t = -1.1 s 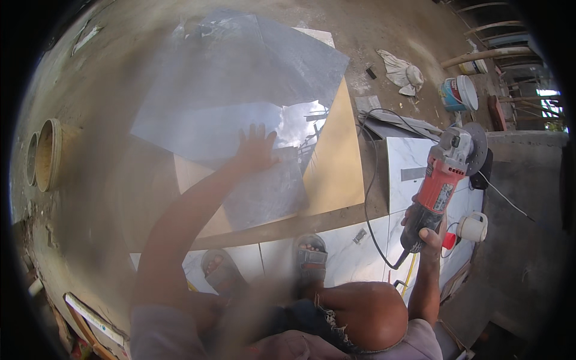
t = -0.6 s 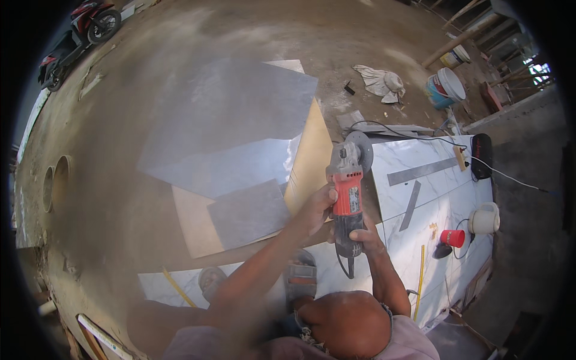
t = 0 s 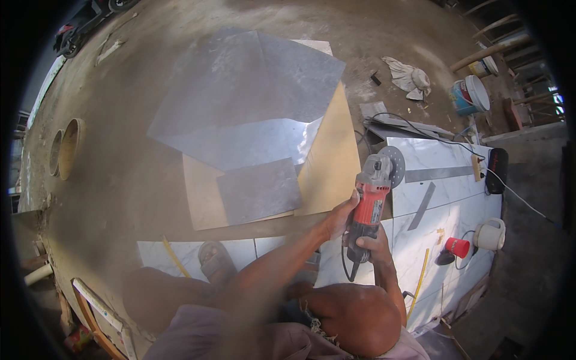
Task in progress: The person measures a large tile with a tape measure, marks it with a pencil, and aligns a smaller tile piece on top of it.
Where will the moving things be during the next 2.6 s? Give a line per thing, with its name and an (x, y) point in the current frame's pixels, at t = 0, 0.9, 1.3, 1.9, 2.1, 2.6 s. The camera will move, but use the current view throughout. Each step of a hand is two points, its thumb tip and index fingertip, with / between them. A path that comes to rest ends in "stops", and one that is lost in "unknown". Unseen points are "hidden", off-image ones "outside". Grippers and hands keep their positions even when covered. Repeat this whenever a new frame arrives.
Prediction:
red and black angle grinder: (371, 203) (364, 195) (364, 196) (364, 192) (363, 189) (322, 189)
left hand: (354, 191)/(375, 198) (348, 183)/(368, 189) (346, 179)/(370, 189) (320, 169)/(317, 158) (272, 168)/(266, 147) (270, 165)/(264, 145)
right hand: (361, 241)/(353, 222) (355, 233)/(351, 214) (352, 232)/(354, 207) (356, 226)/(355, 208) (354, 223)/(356, 201) (319, 222)/(321, 200)

